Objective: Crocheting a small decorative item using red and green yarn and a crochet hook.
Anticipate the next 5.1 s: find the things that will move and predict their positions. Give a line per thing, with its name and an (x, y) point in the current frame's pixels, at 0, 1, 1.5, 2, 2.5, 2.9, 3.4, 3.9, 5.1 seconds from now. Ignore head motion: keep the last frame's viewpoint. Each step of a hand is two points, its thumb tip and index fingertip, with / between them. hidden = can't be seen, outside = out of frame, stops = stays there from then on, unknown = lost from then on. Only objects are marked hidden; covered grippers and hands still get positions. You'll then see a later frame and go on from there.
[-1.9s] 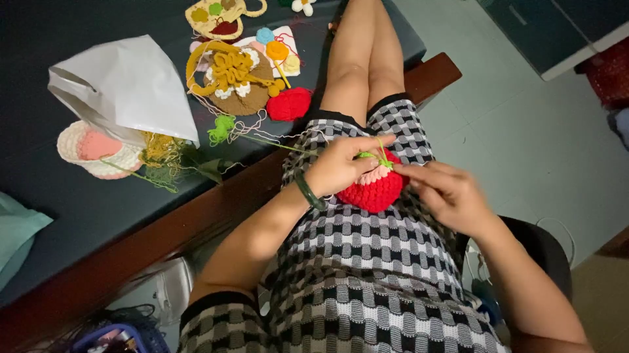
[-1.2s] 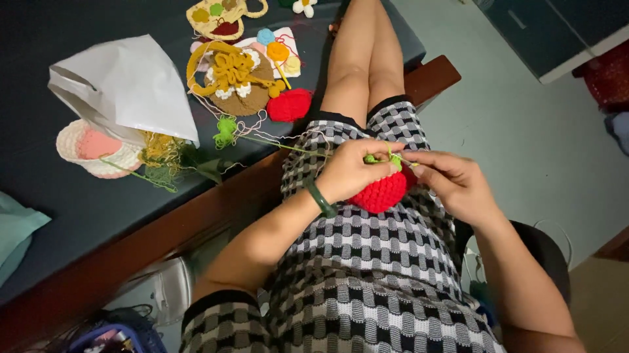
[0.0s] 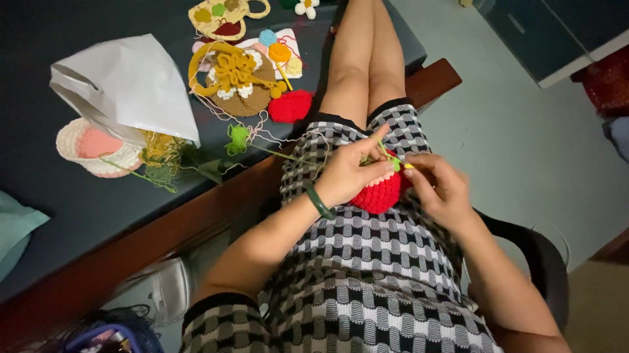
red crochet pouch with pink and green trim: (378, 188) (380, 189) (379, 190) (379, 190) (381, 190) (381, 191) (385, 181) (387, 173) (372, 164)
crochet hook with yellow handle: (408, 167) (411, 173) (406, 171) (408, 167) (410, 170) (412, 179) (413, 158) (415, 156) (408, 167)
small bundle of green yarn: (237, 139) (238, 143) (238, 143) (255, 153) stops
left hand: (393, 173)/(392, 144) (386, 173)/(393, 134) (386, 167)/(394, 137) (385, 171)/(381, 124) (385, 173)/(392, 127) (383, 176)/(404, 142) (398, 160)/(407, 138) (382, 159)/(396, 126) (362, 163)/(387, 129)
right hand: (404, 169)/(406, 154) (422, 179)/(408, 158) (410, 175)/(392, 160) (407, 174)/(411, 157) (422, 176)/(413, 174) (422, 185)/(415, 181) (419, 165)/(405, 149) (424, 163)/(409, 148) (413, 175)/(401, 158)

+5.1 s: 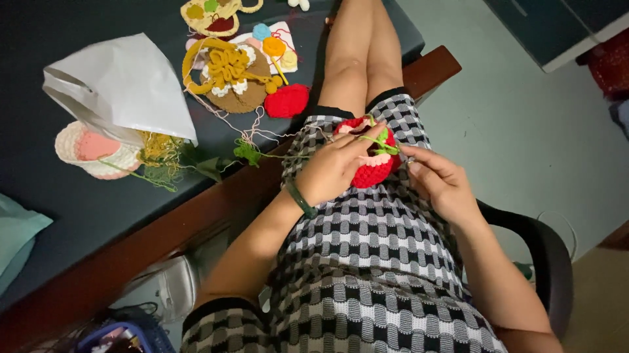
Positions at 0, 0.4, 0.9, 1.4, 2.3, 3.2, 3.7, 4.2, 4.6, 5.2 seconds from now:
crochet hook with yellow handle: (408, 159) (408, 157) (398, 165) (396, 166) (397, 175) stops
left hand: (360, 156)/(385, 120) (367, 161)/(387, 120) (370, 161)/(385, 116) (372, 163)/(387, 124) (379, 162)/(386, 131) (381, 151)/(409, 134) (379, 157)/(390, 149) (380, 165)/(396, 152) (380, 162)/(392, 145) (381, 168)/(394, 130)
right hand: (413, 167)/(401, 150) (412, 165)/(403, 148) (412, 174)/(395, 158) (413, 178)/(392, 162) (399, 176)/(396, 171) (401, 181)/(398, 176) (404, 177)/(396, 175) (399, 177)/(394, 173) (396, 174)/(390, 168) (398, 174)/(395, 166)

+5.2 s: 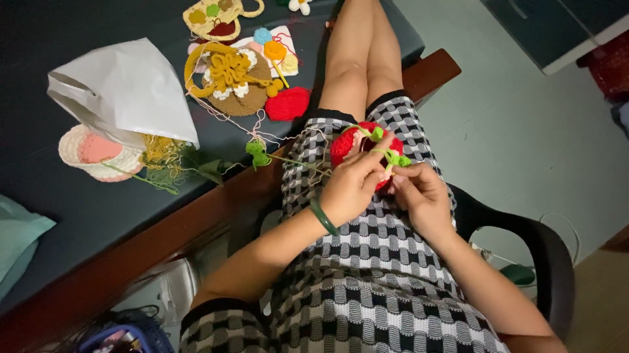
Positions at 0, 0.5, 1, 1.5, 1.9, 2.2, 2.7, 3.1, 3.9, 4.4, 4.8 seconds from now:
red crochet pouch with pink and green trim: (368, 155) (378, 157) (379, 172) (370, 183) (371, 185) (375, 185) (358, 170) (354, 164) (359, 178) stops
crochet hook with yellow handle: (395, 174) (405, 167) (401, 174) (397, 178) (400, 181) (398, 179) (386, 182) (385, 193) (378, 186) stops
left hand: (381, 171)/(393, 133) (391, 166)/(403, 122) (384, 169)/(399, 124) (378, 173)/(392, 169) (380, 165)/(404, 151) (375, 160)/(406, 138) (368, 171)/(381, 165) (382, 191)/(389, 186) (368, 201)/(354, 172) (362, 182)/(366, 177) (345, 180)/(356, 156)
right hand: (398, 177)/(395, 169) (411, 171)/(410, 160) (399, 182)/(399, 173) (421, 186)/(401, 178) (416, 194)/(395, 182) (404, 186)/(389, 176) (394, 187)/(383, 169) (389, 194)/(375, 185) (388, 190)/(375, 174) (382, 189)/(370, 173) (385, 189)/(375, 168)

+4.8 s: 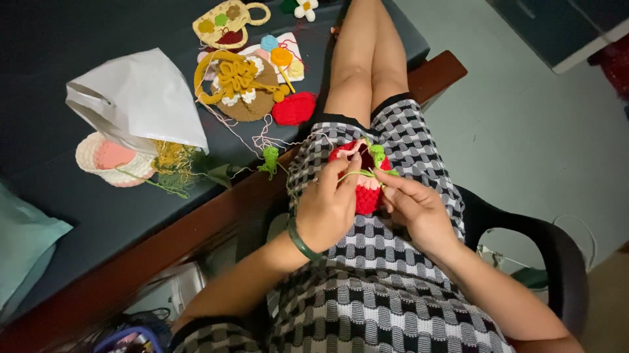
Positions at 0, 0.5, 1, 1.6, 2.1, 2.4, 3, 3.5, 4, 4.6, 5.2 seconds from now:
red crochet pouch with pink and green trim: (363, 178) (360, 178) (357, 179) (359, 179) (360, 182) (362, 182) (368, 191) (373, 201) (376, 205) (380, 206) (391, 203)
crochet hook with yellow handle: (382, 186) (380, 189) (379, 190) (386, 192) (385, 194) (388, 195) (394, 190) (408, 191) (409, 191) (417, 193) (427, 194)
left hand: (350, 184)/(360, 160) (370, 183)/(374, 177) (364, 179)/(361, 144) (370, 186)/(376, 153) (369, 187)/(358, 137) (370, 189)/(360, 138) (381, 187)/(365, 136) (380, 190)/(370, 122) (378, 193)/(376, 125) (381, 194)/(391, 128) (404, 205)/(386, 185)
right hand: (390, 192)/(379, 171) (386, 195)/(376, 175) (386, 197)/(375, 185) (391, 194)/(384, 181) (387, 198)/(380, 184) (387, 199)/(381, 188) (399, 189)/(411, 168) (411, 196)/(409, 187) (423, 196)/(412, 193) (421, 197)/(426, 198) (440, 200)/(433, 199)

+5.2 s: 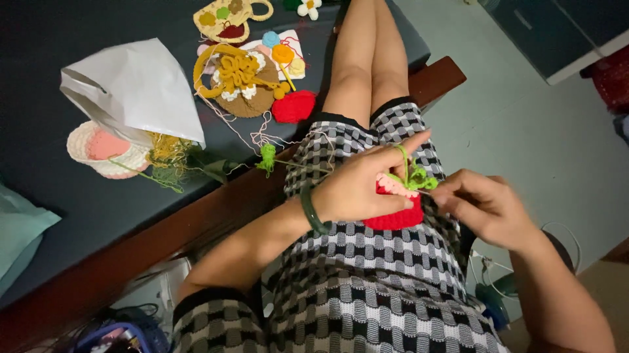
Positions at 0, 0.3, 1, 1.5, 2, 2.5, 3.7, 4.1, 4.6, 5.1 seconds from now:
red crochet pouch with pink and green trim: (395, 201) (391, 190) (390, 191) (375, 204) (373, 205) (390, 184) (374, 181) (369, 184) (373, 186) (375, 187)
crochet hook with yellow handle: (429, 194) (431, 185) (427, 186) (421, 187) (421, 195) (414, 166) (400, 178) (398, 182) (402, 188) (403, 195)
left hand: (407, 203)/(391, 183) (396, 181)/(403, 170) (408, 179)/(411, 173) (404, 194)/(440, 120) (396, 205)/(449, 134) (406, 165)/(424, 140) (380, 166)/(411, 137) (370, 177)/(380, 178) (381, 174)/(409, 167) (377, 189)/(409, 145)
right hand: (441, 200)/(435, 199) (436, 195)/(445, 184) (433, 197)/(430, 191) (431, 198)/(423, 189) (435, 209)/(427, 200) (423, 180)/(407, 162) (405, 185)/(392, 172) (408, 190)/(393, 178) (422, 195)/(400, 186) (421, 201)/(398, 195)

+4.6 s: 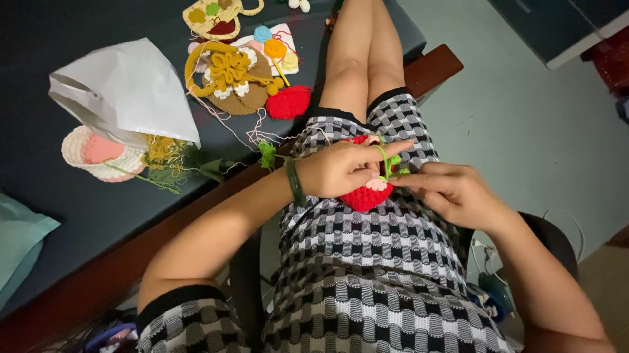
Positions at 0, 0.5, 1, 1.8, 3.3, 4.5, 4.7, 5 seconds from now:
left hand: (376, 170)/(404, 162) (373, 185)/(404, 139) (377, 197)/(404, 166) (378, 185)/(407, 135) (375, 186)/(409, 139) (378, 185)/(416, 142) (378, 180)/(413, 140) (377, 181)/(387, 176)
right hand: (419, 189)/(397, 181) (419, 195)/(395, 190) (419, 199)/(395, 192) (420, 202)/(394, 190) (425, 203)/(391, 191) (416, 210)/(394, 197) (406, 203)/(395, 193) (397, 193)/(388, 185)

